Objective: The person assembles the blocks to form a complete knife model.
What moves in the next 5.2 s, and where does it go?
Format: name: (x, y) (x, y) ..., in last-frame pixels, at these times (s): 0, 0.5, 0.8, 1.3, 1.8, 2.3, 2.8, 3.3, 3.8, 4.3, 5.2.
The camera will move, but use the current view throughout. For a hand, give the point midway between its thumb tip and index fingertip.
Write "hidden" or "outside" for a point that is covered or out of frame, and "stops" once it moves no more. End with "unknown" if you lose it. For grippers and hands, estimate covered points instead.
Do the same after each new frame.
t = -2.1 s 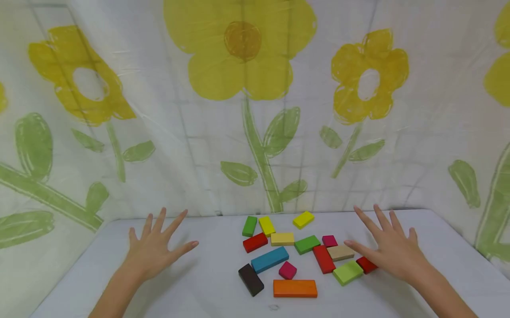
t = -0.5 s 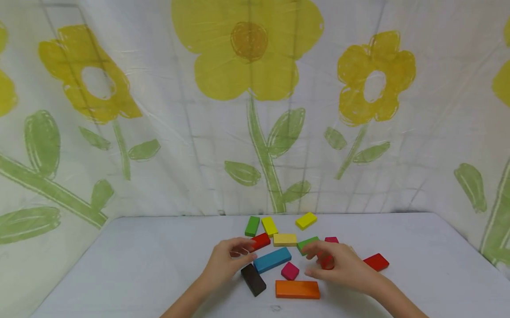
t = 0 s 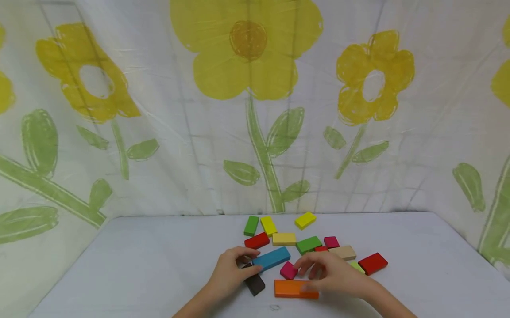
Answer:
long blue block: (271, 259) (268, 257) (258, 255) (245, 255) (243, 255) (247, 283) (246, 294) (248, 273) stops
long orange block: (296, 289) (296, 288) (296, 288) (296, 289) (295, 289) (296, 288) (296, 288) (295, 285) (292, 276) (289, 269) (286, 272)
red block: (321, 250) (321, 250) (321, 250) (321, 250) (321, 250) (321, 250) (321, 250) (321, 250) (320, 245) stops
dark brown block: (253, 281) (253, 281) (248, 279) (249, 277) (249, 277) (249, 277) (249, 274) (252, 257) stops
small magenta square block: (288, 270) (288, 270) (288, 270) (288, 270) (288, 270) (288, 270) (288, 270) (289, 267) (287, 260) (284, 254) (284, 253)
left hand: (259, 262) (255, 260) (244, 257) (231, 257) (234, 257) (236, 279) (235, 289) (238, 273) stops
right hand: (295, 279) (296, 288) (296, 289) (296, 289) (296, 289) (296, 287) (295, 286) (295, 286) (292, 278) (290, 269) (287, 273)

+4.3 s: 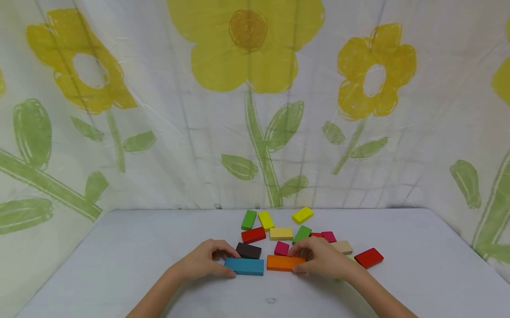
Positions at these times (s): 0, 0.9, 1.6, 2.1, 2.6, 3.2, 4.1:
right hand: (287, 264) (284, 267) (282, 268) (282, 267) (284, 266) (324, 255) (339, 267)

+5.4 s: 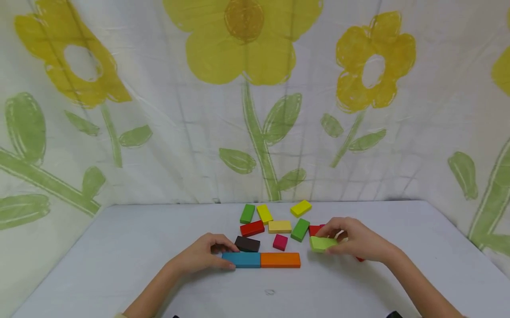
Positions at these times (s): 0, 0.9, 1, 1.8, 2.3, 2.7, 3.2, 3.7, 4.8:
light green block: (324, 244) (313, 256) stops
wide red block: (368, 250) (368, 250) (368, 250) (368, 250) (368, 250) (368, 250) (368, 250) (368, 251) (350, 257)
right hand: (317, 245) (305, 257) (305, 257) (304, 260) (304, 260) (321, 248) (355, 242) (366, 249) (349, 256)

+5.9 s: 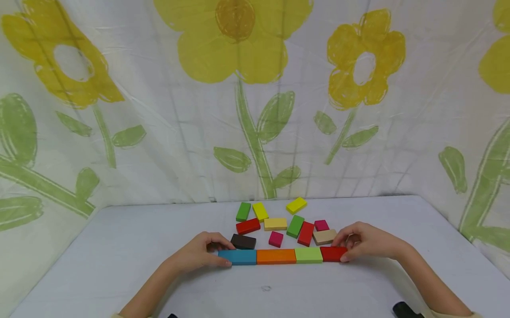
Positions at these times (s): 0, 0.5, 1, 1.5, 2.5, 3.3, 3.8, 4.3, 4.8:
bright yellow block: (296, 205) (296, 205) (296, 205) (296, 205) (296, 205) (297, 206) (299, 208) (304, 204) (315, 209)
right hand: (334, 253) (334, 253) (334, 253) (335, 238) (300, 207) (293, 206) (295, 208) (300, 206) (310, 211)

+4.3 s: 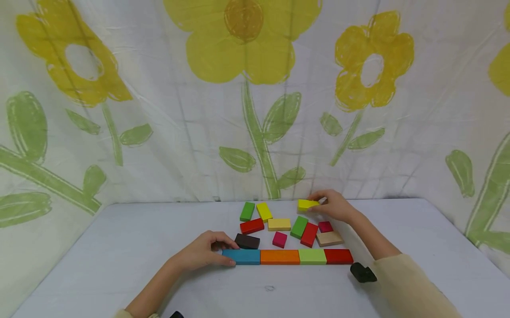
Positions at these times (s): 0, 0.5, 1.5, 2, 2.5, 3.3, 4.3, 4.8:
bright yellow block: (308, 205) (319, 210) (342, 231) (354, 242) (359, 247) (364, 253) stops
right hand: (304, 207) (314, 212) (339, 233) (353, 242) (358, 247) (362, 253) stops

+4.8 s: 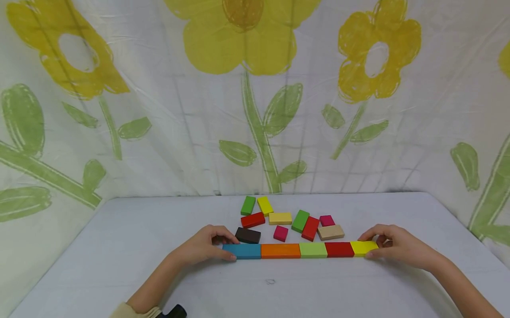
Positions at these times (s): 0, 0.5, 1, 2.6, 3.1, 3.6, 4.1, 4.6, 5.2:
red block: (311, 228) (311, 228) (311, 228) (310, 229) (305, 226) (301, 224) (302, 225) (306, 224) (306, 233)
right hand: (361, 249) (361, 249) (361, 248) (309, 227) (305, 227) (301, 226) (299, 227) (304, 227) (303, 237)

